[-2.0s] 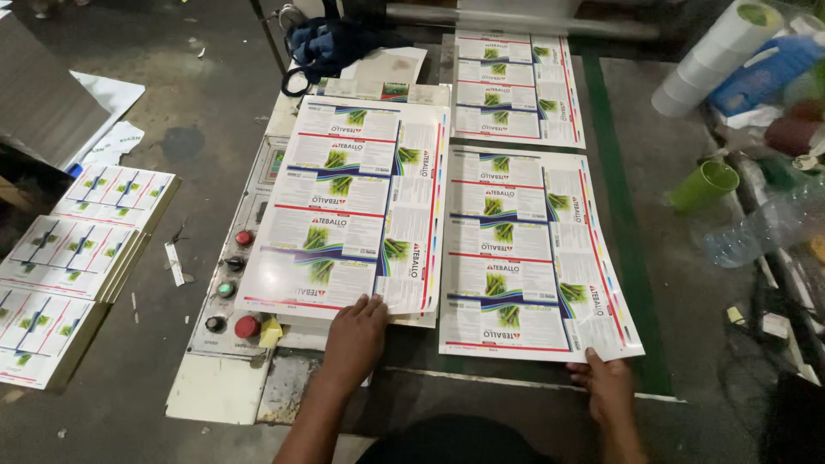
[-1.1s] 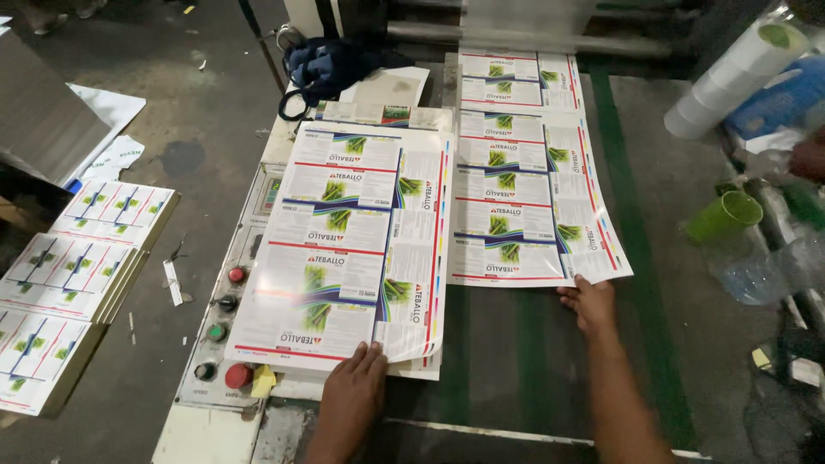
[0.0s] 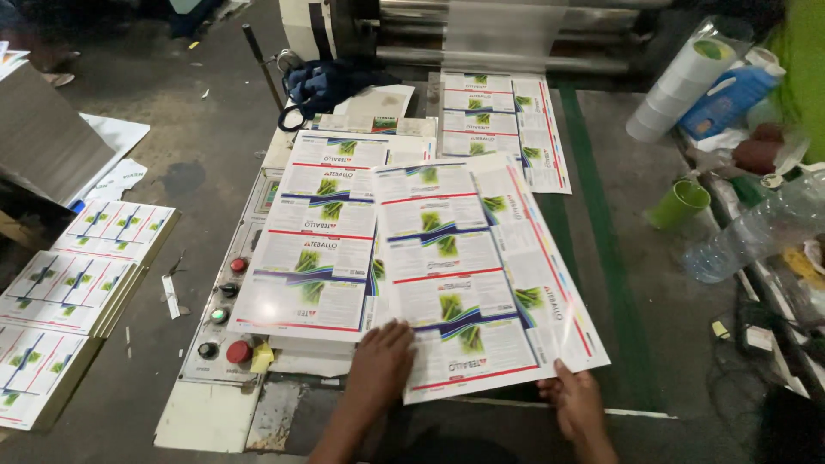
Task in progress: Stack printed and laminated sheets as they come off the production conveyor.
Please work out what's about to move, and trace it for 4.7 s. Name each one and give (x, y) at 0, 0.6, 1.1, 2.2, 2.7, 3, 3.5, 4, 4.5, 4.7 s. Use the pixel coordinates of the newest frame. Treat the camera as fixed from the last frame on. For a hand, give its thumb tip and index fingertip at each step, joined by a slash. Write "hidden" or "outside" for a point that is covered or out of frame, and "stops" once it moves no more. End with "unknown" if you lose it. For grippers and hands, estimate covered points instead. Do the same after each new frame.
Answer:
printed label sheet: (480, 273) (522, 266) (510, 133) (510, 133) (510, 133) (510, 133) (510, 133) (510, 133) hidden hidden
printed label sheet: (329, 235) (342, 245) (340, 242) (538, 309) (519, 283) (551, 108) stops
printed label sheet: hidden hidden hidden (338, 247) (341, 245) (341, 245) (393, 304) (445, 284) (503, 279) (535, 286)
left hand: (417, 357)/(414, 336) (388, 355)/(376, 334) (372, 344)/(374, 334) (396, 373)/(375, 326) (378, 355)/(377, 341) (371, 355)/(376, 344) (470, 422)/(462, 407) (417, 367)/(402, 335) (402, 377)/(371, 329) (393, 366)/(373, 330)
right hand: (557, 362)/(551, 362) (570, 347)/(566, 340) (553, 313)/(556, 303) (594, 397)/(593, 387) (570, 357)/(567, 350) (567, 340)/(564, 332) (480, 404)/(469, 396) (528, 368)/(521, 364) (578, 375)/(573, 368) (597, 381)/(593, 374)

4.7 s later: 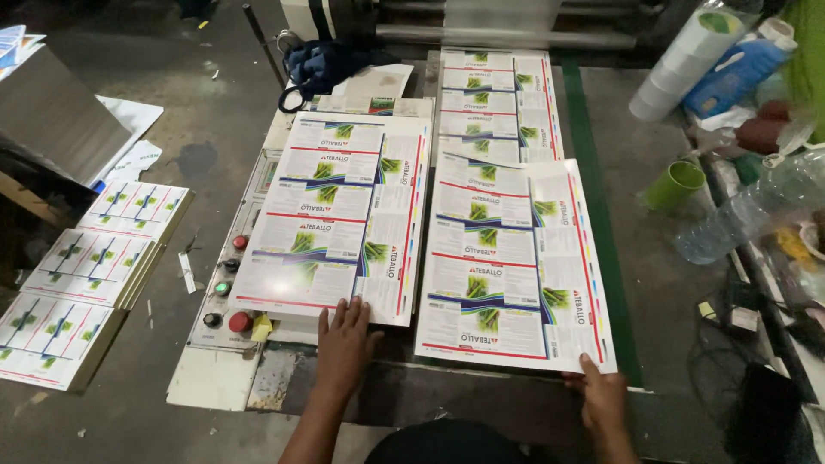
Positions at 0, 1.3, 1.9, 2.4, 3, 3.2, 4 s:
printed label sheet: (513, 260) (490, 97) stops
printed label sheet: (340, 219) (401, 270) (515, 258) (512, 283) (496, 106) stops
printed label sheet: hidden (347, 226) (347, 226) (347, 226) (304, 235) (263, 247) (493, 272)
left hand: (382, 337)/(363, 303) (463, 381)/(463, 363) (396, 332)/(389, 315) (365, 331)/(365, 304) (351, 313)/(350, 315) (378, 315)/(375, 306) (386, 341)/(364, 290)
right hand: (581, 355)/(579, 349) (462, 361)/(450, 356) (575, 338)/(568, 336) (574, 375)/(570, 369) (550, 325)/(561, 317) (504, 345)/(501, 336) (571, 377)/(579, 368)

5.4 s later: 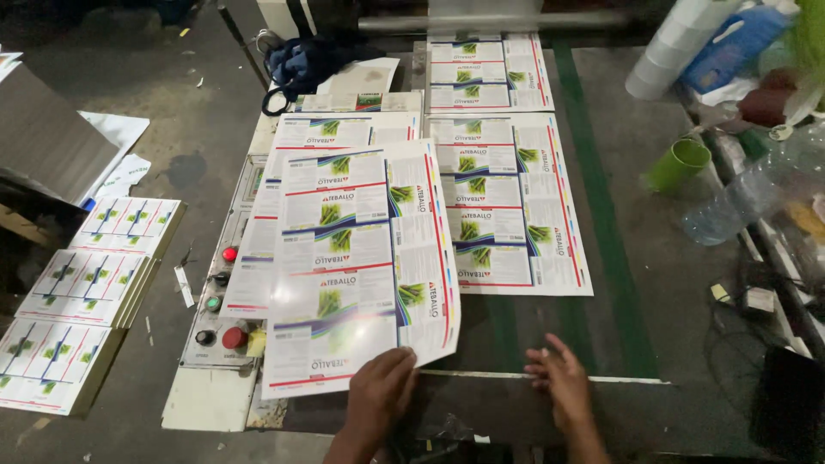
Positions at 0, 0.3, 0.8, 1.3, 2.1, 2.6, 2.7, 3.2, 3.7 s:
printed label sheet: (361, 264) (398, 308) (435, 368) (508, 346) (489, 215) (477, 111) stops
printed label sheet: (268, 206) (268, 206) (268, 206) (268, 206) (268, 206) (268, 206) (268, 206) (268, 206) (326, 242)
left hand: (415, 370)/(412, 357) (470, 418)/(470, 401) (412, 442)/(412, 419) (367, 329)/(345, 291) outside/(370, 455) unknown
right hand: (544, 350)/(549, 337) (482, 410)/(474, 389) (545, 409)/(539, 395) (620, 419)/(623, 400) (575, 296)/(569, 299) (558, 354)/(558, 347) (558, 359)/(559, 350) (550, 349)/(560, 334) (530, 344)/(539, 325)

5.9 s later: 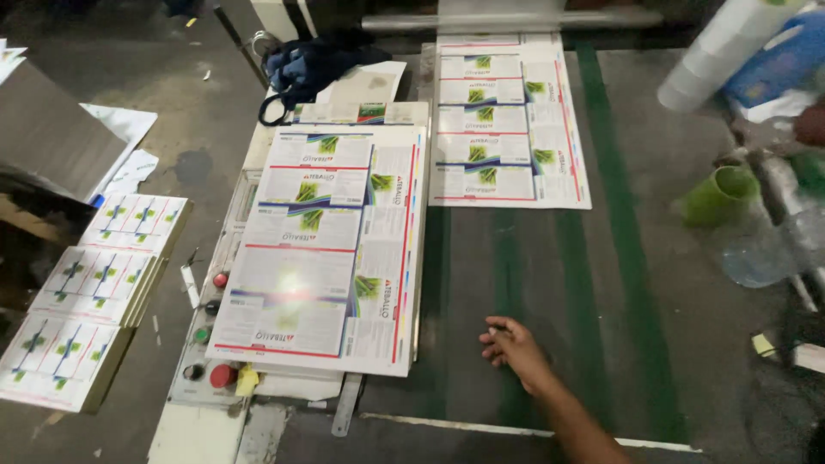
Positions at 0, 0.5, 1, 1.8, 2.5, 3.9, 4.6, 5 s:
printed label sheet: (325, 245) (322, 242) (311, 251) (523, 212) (488, 130) (488, 130) hidden hidden
printed label sheet: hidden hidden hidden (304, 264) (304, 253) (517, 189) (510, 133) (510, 133)
printed label sheet: hidden hidden hidden hidden hidden (290, 314) (353, 257) (407, 400)
right hand: (492, 329)/(486, 323) (462, 396)/(460, 371) (455, 432)/(449, 412) (575, 273)/(574, 261) (528, 209)/(544, 204) (554, 249)/(553, 240) (474, 331)/(470, 304) (480, 373)/(468, 361)

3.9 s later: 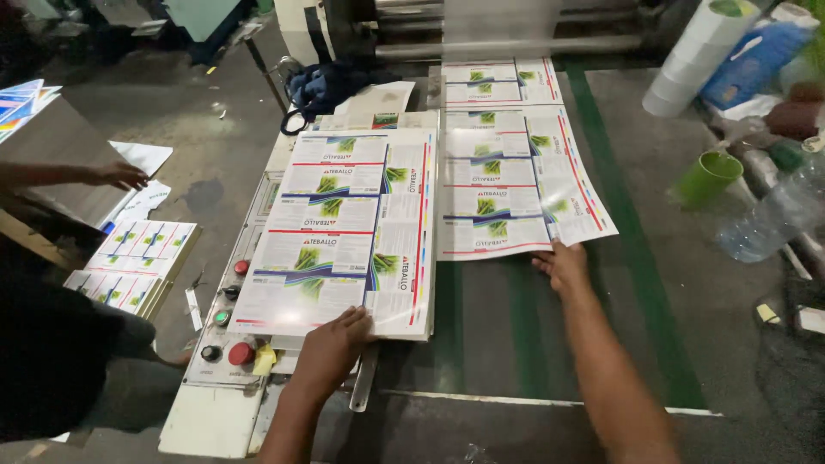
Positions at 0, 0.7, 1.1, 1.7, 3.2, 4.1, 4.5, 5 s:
printed label sheet: (518, 180) (511, 115) (511, 115) (511, 115) hidden hidden hidden hidden
printed label sheet: (343, 232) (391, 195) (449, 271) (522, 240) (491, 142) stops
printed label sheet: hidden (400, 296) (400, 296) (341, 226) (526, 331) (502, 165) stops
printed label sheet: hidden hidden hidden hidden (340, 231) (342, 240) (434, 309) (565, 327)
left hand: (365, 336)/(369, 319) (360, 309)/(361, 301) (465, 371)/(465, 342) (358, 334)/(350, 301) (379, 337)/(359, 302) (348, 333)/(352, 319) (486, 443)/(482, 421) (395, 346)/(369, 295)
right hand: (556, 238)/(554, 231) (489, 302)/(483, 281) (497, 341)/(485, 334) (593, 323)/(589, 315) (622, 417)/(628, 402) (579, 337)/(578, 324) (511, 405)/(508, 391) (653, 441)/(670, 409)

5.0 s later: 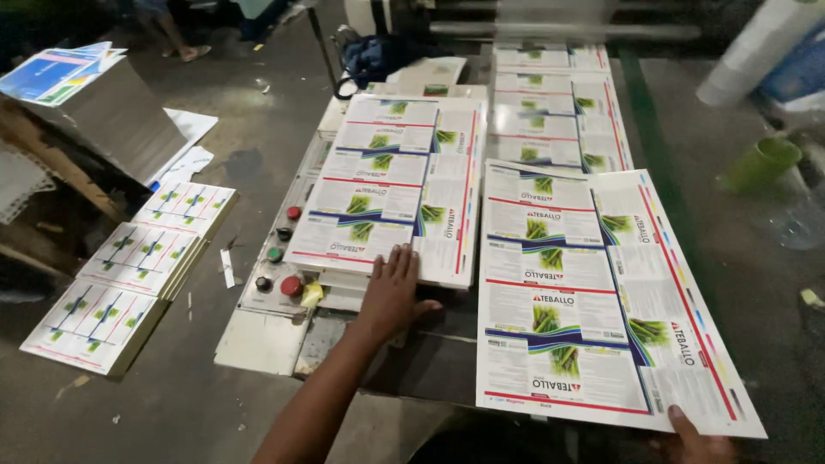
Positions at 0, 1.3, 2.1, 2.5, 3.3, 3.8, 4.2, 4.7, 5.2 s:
printed label sheet: (596, 294) (569, 81) (569, 81) (569, 81) (569, 81) (569, 81) (569, 81) hidden hidden
printed label sheet: (394, 183) (533, 246) (610, 288) (619, 289) (646, 193) stops
printed label sheet: hidden (433, 175) (433, 175) (447, 175) (495, 223) (514, 283) (576, 320) (610, 314) (592, 284)
printed label sheet: hidden hidden hidden hidden (389, 173) (389, 173) (389, 173) (427, 187) (434, 216)
left hand: (436, 298)/(414, 251) (488, 368)/(490, 351) (427, 310)/(411, 273) (407, 281)/(412, 268) (474, 351)/(477, 334) (507, 366)/(503, 338) (432, 302)/(413, 261) (412, 281)/(415, 266) (436, 311)/(435, 301)
right hand: (672, 411)/(690, 384) (573, 379)/(566, 362) (691, 426)/(692, 415) (699, 440)/(699, 428) (641, 383)/(649, 370) (594, 398)/(587, 384) (689, 431)/(686, 418) (719, 441)/(714, 429) (660, 399)/(656, 393)

